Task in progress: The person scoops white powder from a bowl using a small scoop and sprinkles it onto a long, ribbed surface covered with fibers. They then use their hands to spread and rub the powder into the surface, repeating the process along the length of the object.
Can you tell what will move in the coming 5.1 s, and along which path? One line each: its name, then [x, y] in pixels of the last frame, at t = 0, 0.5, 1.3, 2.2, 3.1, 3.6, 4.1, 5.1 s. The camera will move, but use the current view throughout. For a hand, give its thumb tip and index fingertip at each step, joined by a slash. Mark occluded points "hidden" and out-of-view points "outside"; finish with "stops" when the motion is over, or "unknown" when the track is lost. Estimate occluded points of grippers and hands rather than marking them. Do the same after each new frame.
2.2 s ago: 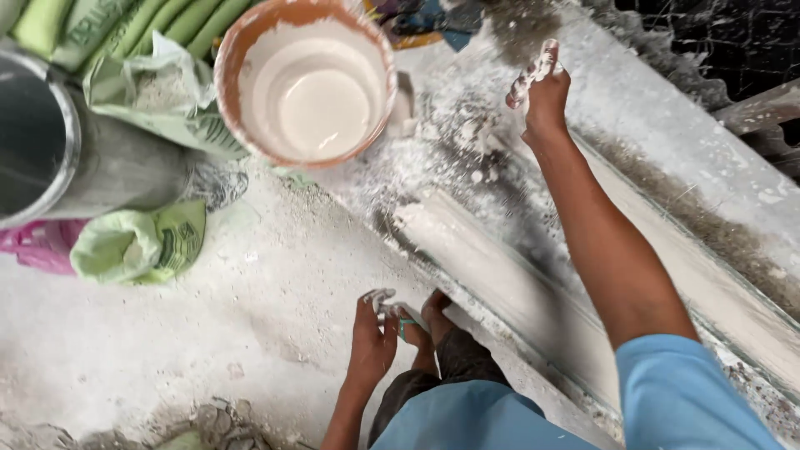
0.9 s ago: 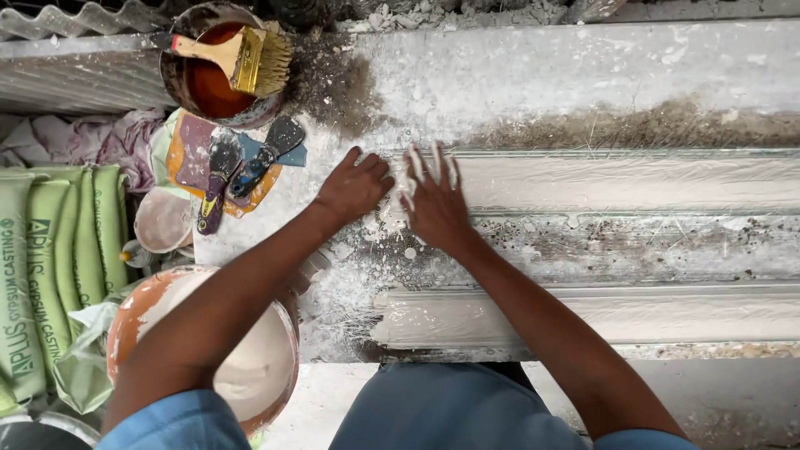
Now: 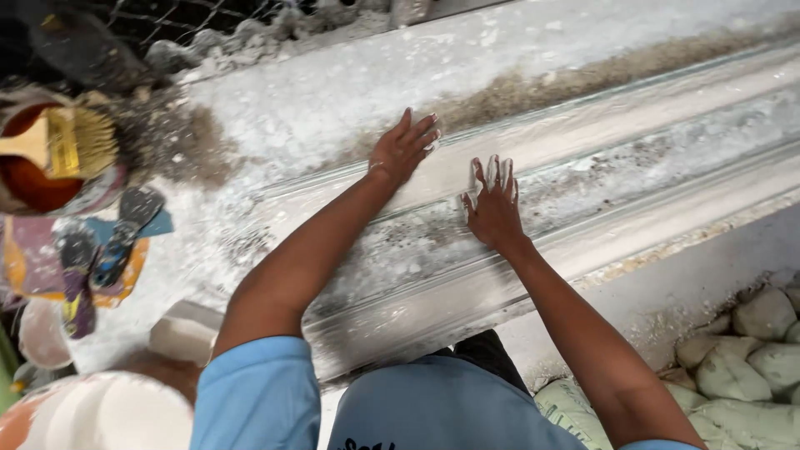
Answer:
left hand: [411, 161]/[434, 146] [458, 143]/[475, 127] [500, 136]/[495, 127] [405, 115]/[422, 105] [558, 83]/[585, 69] [621, 46]/[635, 37] [678, 28]/[696, 19] outside
right hand: [464, 194]/[479, 157] [512, 194]/[531, 156] [540, 155]/[560, 118] [505, 113]/[507, 85] [620, 94]/[635, 63] [734, 74]/[749, 43] [770, 63]/[786, 35] outside

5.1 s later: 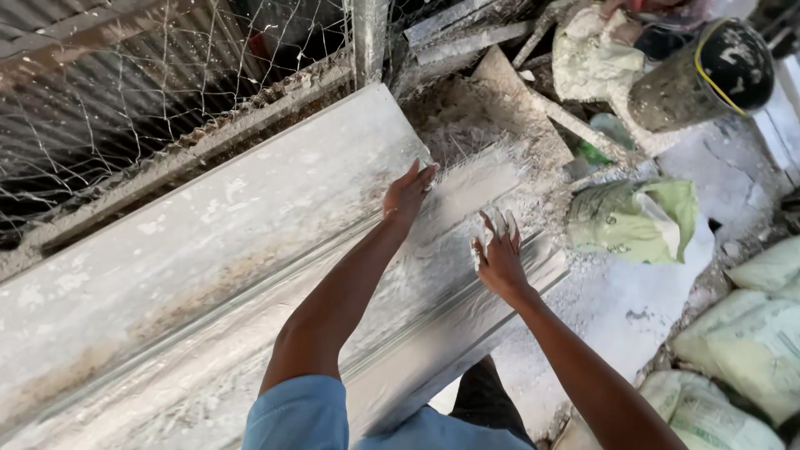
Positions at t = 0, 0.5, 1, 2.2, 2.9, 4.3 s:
left hand: [413, 202]/[431, 183] [479, 164]/[490, 145] [524, 178]/[514, 153] [478, 168]/[464, 165] [515, 177]/[500, 163] [392, 226]/[379, 221]
right hand: [472, 241]/[481, 213] [513, 170]/[518, 147] [497, 110]/[496, 109] [506, 162]/[486, 145] [494, 144]/[489, 119] [402, 203]/[372, 176]

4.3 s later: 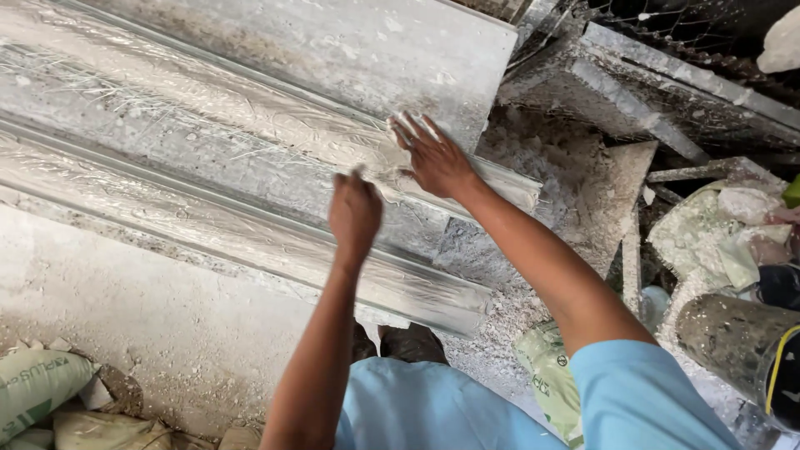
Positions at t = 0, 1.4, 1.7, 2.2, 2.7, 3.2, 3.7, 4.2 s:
left hand: [370, 185]/[366, 171] [347, 193]/[336, 177] [265, 162]/[253, 148] [54, 86]/[43, 73] outside outside outside outside
right hand: [398, 175]/[397, 129] [340, 168]/[322, 123] [260, 130]/[231, 87] [52, 62]/[6, 9] outside outside outside outside

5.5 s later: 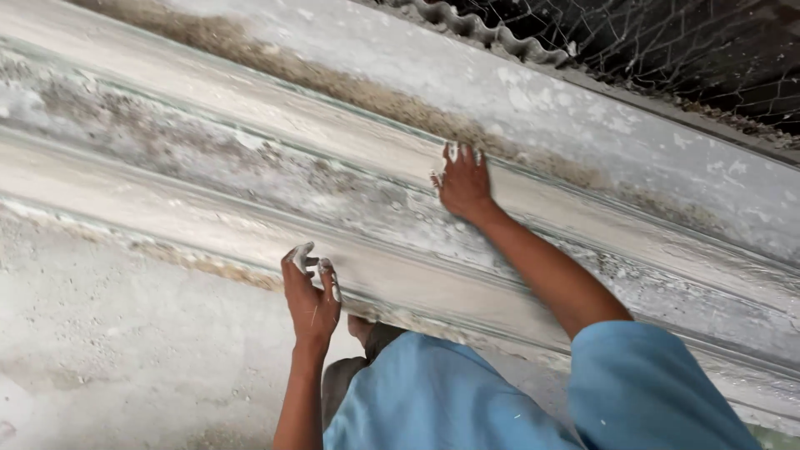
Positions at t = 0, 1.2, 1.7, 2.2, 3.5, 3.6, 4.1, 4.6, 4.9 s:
left hand: [326, 262]/[313, 243] outside outside/[797, 366] [707, 426]/[692, 413] [274, 345]/[247, 331] [220, 319]/[193, 303] outside outside outside
right hand: [432, 177]/[446, 145] outside outside [686, 279]/[679, 249] [303, 155]/[288, 119] [260, 140]/[245, 102] [30, 84]/[23, 50] outside [112, 121]/[110, 107]

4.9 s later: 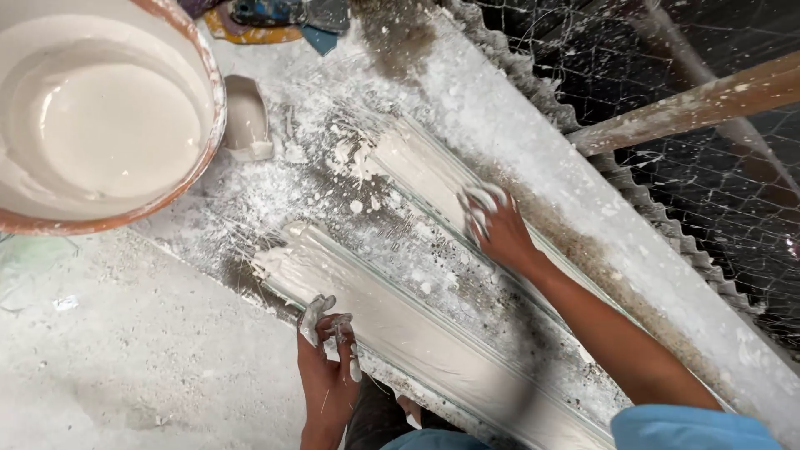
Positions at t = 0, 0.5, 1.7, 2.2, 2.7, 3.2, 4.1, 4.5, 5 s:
left hand: [341, 336]/[325, 298] [363, 313]/[350, 274] outside outside outside outside outside outside outside
right hand: [469, 218]/[466, 198] [385, 108]/[419, 87] [691, 391]/[717, 371] [740, 448]/[759, 430] outside outside outside outside [675, 406]/[682, 379]

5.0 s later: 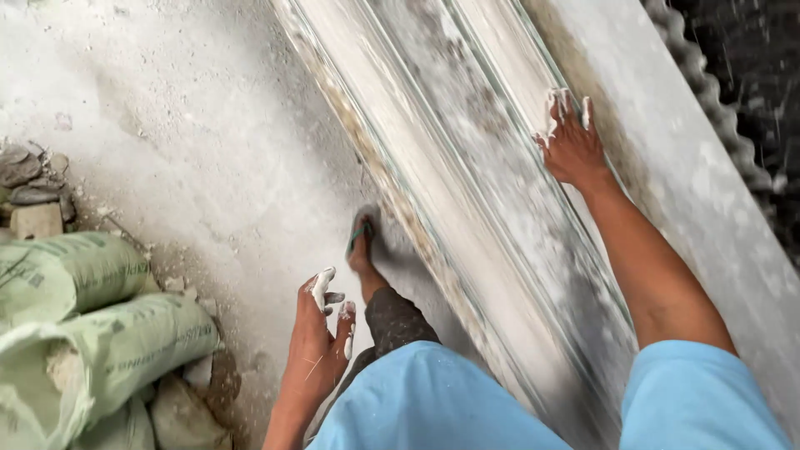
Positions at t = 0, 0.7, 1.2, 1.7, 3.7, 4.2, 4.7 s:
left hand: [351, 310]/[330, 272] [271, 11]/outside outside outside unknown
right hand: [535, 136]/[553, 105] outside outside outside outside unknown

